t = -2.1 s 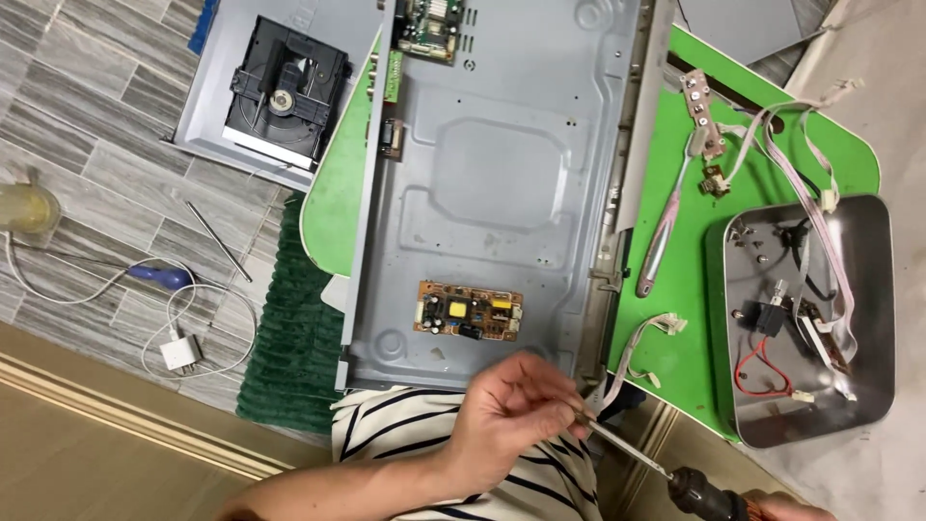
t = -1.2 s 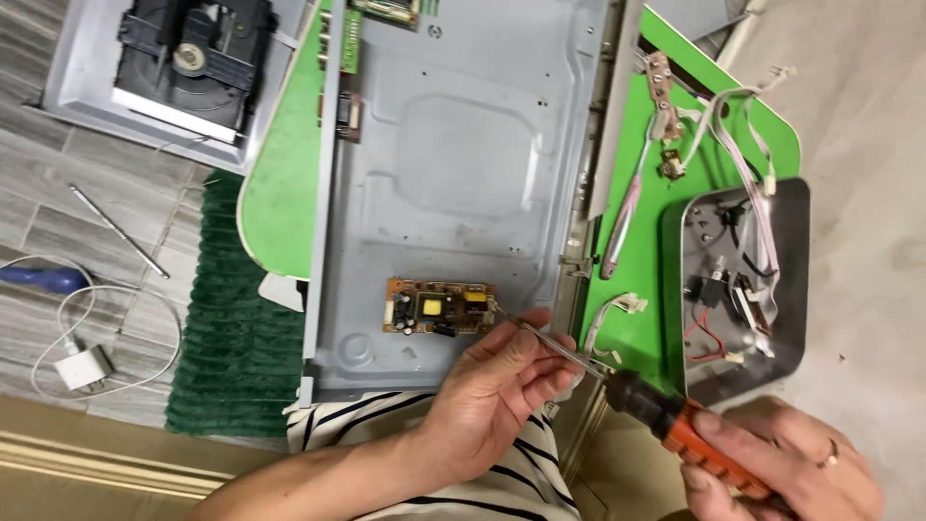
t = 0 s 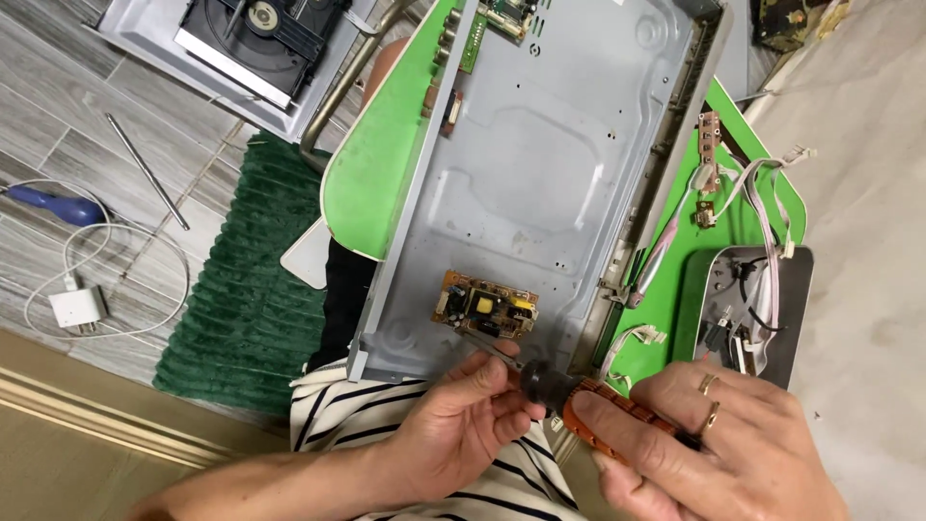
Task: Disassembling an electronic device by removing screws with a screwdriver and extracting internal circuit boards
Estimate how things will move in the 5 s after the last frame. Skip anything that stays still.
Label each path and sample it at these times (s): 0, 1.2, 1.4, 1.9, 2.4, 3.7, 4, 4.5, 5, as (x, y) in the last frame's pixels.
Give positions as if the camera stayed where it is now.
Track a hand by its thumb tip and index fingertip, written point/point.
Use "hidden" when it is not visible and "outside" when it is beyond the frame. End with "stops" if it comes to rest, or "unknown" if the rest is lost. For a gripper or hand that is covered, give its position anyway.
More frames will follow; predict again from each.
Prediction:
orange and black screwdriver: (550, 386) (520, 389) (518, 392) (536, 370) (529, 381) (505, 379) (490, 391) (500, 384) (519, 377)
left hand: (499, 369)/(515, 353) (485, 360)/(501, 351) (484, 363)/(502, 354) (499, 354)/(519, 346) (495, 361)/(514, 353) (433, 322)/(459, 321) (463, 352)/(460, 344) (464, 342)/(465, 340) (475, 346)/(473, 326)
right hand: (599, 425)/(582, 402) (560, 441)/(529, 414) (536, 450)/(545, 401) (567, 425)/(591, 358) (580, 435)/(548, 392) (563, 459)/(523, 392) (489, 483)/(603, 456) (506, 444)/(604, 445) (507, 443)/(606, 431)

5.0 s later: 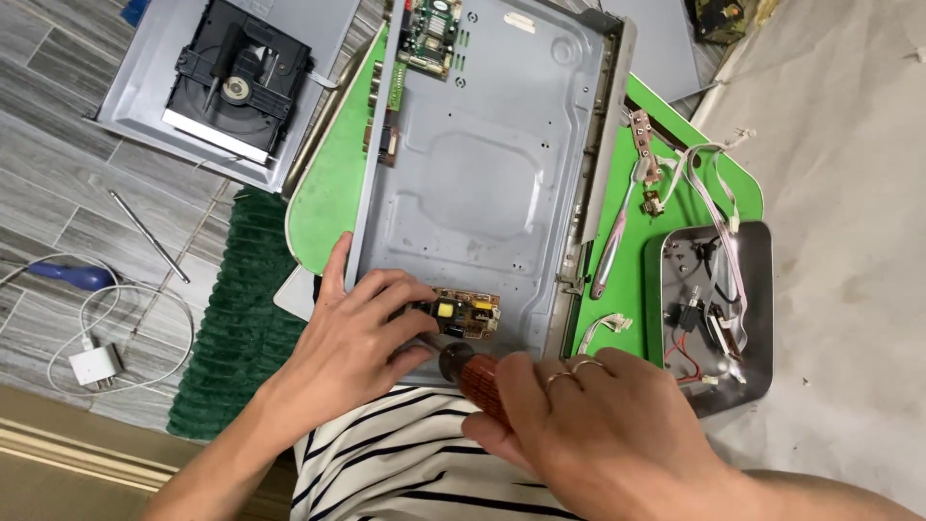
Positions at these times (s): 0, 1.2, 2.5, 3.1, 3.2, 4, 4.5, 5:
orange and black screwdriver: (462, 363) (471, 363) (444, 353) (444, 361) (447, 358) (441, 359) (443, 359) (453, 355)
left hand: (436, 347)/(431, 329) (461, 422)/(456, 398) (388, 261)/(424, 252) (392, 268)/(426, 253) stops
right hand: (457, 423)/(541, 401) (509, 381)/(513, 390) (449, 417)/(461, 358) (473, 411)/(450, 361) (475, 405)/(455, 394) (455, 416)/(484, 372) (447, 421)/(470, 346) (457, 408)/(512, 361)

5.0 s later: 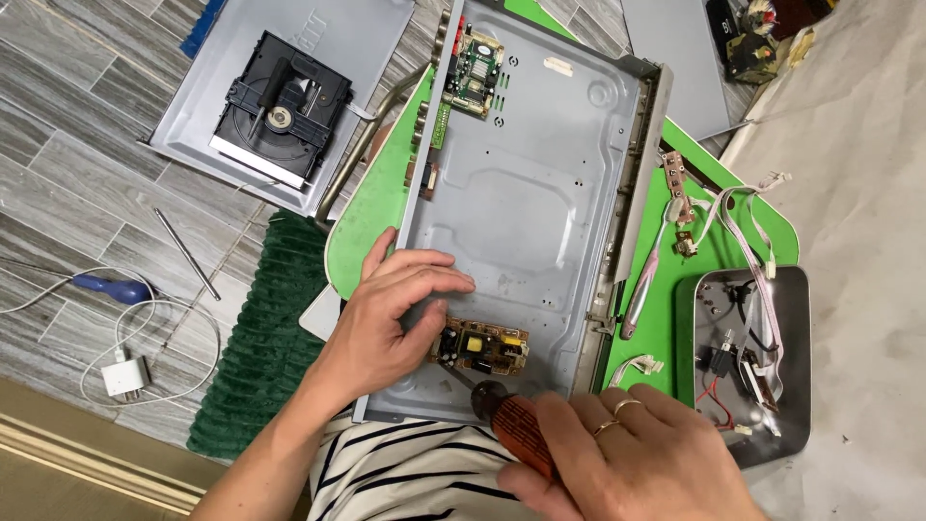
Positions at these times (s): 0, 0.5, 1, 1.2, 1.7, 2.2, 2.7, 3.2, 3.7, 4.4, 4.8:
orange and black screwdriver: (493, 402) (484, 413) (527, 402) (612, 453) outside outside outside outside outside (702, 516) outside
left hand: (436, 303)/(467, 293) (442, 301)/(467, 295) (453, 307)/(471, 291) (362, 291)/(385, 265) (348, 192)/(374, 174) unknown
right hand: (497, 459)/(554, 412) (480, 445)/(511, 431) (545, 406)/(547, 435) (587, 428)/(565, 405) outside/(756, 516) outside outside outside outside/(738, 517) outside/(695, 500) outside/(702, 507)

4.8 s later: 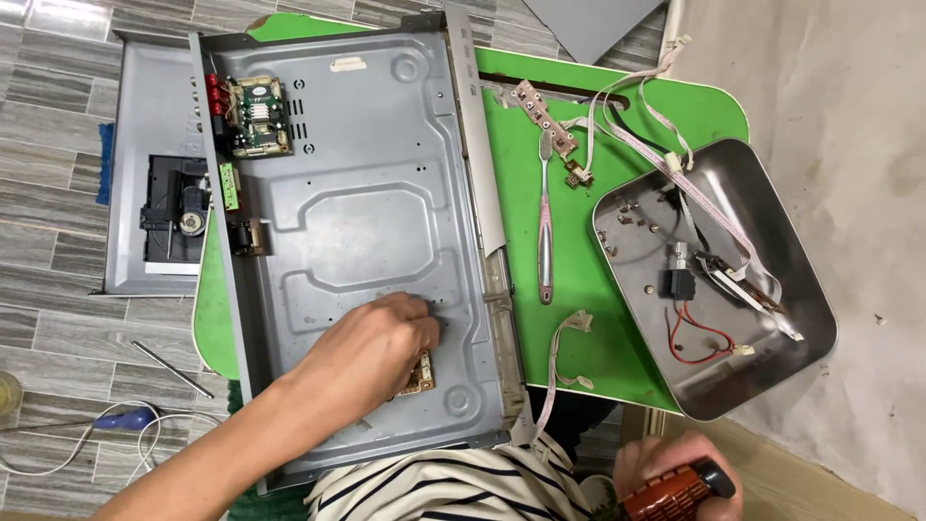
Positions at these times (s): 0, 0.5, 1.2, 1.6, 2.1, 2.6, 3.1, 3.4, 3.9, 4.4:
orange and black screwdriver: (648, 504) (657, 510) (606, 442) (487, 396) (458, 389) (431, 382) (465, 342) (386, 395) (396, 380) (399, 372)
left hand: (389, 346)/(404, 359) (406, 354)/(433, 351) (378, 381)/(417, 339) (404, 393)/(409, 344) (407, 405)/(411, 335) (406, 402)/(414, 333) (402, 400)/(411, 335) (401, 401)/(411, 335) (403, 401)/(412, 335) (420, 366)/(397, 381)
right hand: (716, 504)/(650, 477) (728, 500)/(658, 472) (700, 478)/(710, 431) (546, 453)/(568, 378) (501, 453)/(522, 380) (479, 435)/(470, 390) (528, 345)/(537, 311) (410, 471)/(399, 424) (436, 436)/(424, 394) (429, 406)/(439, 324)

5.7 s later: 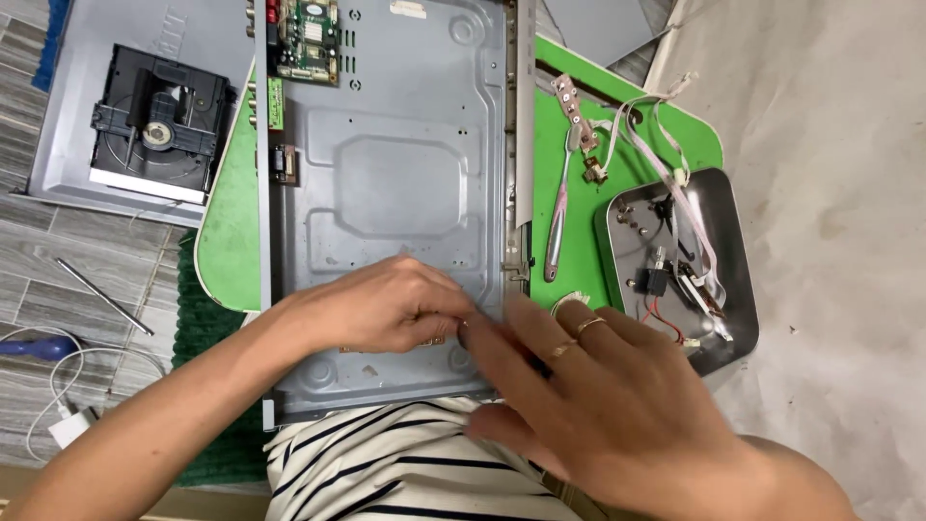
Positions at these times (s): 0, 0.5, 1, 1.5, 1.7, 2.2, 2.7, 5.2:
orange and black screwdriver: (477, 334) (474, 319) (479, 307) (479, 310) (479, 320) (475, 323) (477, 319) hidden
front panel circuit boards with ribbon cables: (683, 210) (683, 210) (683, 210) (683, 210) (683, 210) (683, 210) (683, 210) (785, 231)
left hand: (455, 327)/(460, 324) (450, 319)/(462, 331) (450, 315)/(445, 323) (454, 318)/(456, 325) (461, 320)/(446, 325) (449, 318)/(443, 330) (453, 317)/(439, 329) unknown
right hand: (479, 406)/(497, 351) (487, 387)/(483, 316) (547, 338)/(491, 303) (536, 343)/(495, 310) (489, 351)/(520, 320) (503, 348)/(502, 321) (494, 340)/(541, 320) (784, 306)/(813, 291)

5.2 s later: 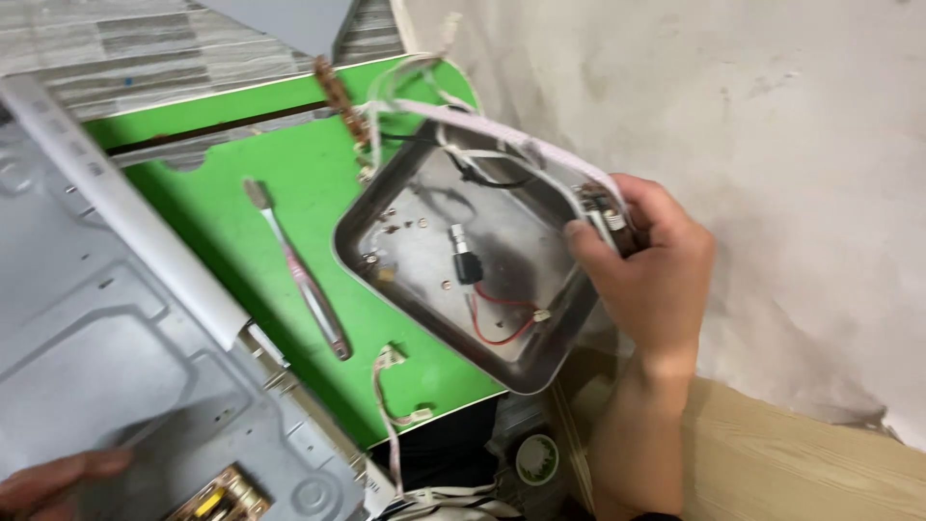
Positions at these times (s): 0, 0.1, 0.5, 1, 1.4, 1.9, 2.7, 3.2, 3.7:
orange and black screwdriver: hidden hidden outside outside outside (417, 437) (405, 413) (401, 417) (398, 422)
front panel circuit boards with ribbon cables: (528, 145) (517, 134) (480, 165) (468, 154) stops
brown power supply board: (220, 499) (220, 499) (220, 499) (220, 499) (220, 499) outside outside stops
right hand: (582, 227)/(599, 192) (580, 224)/(595, 192) (533, 264)/(544, 220) (507, 315)/(503, 270) outside/(245, 500) (437, 439)/(428, 404) (432, 410)/(406, 388) (426, 426)/(405, 391) (422, 434)/(406, 397)

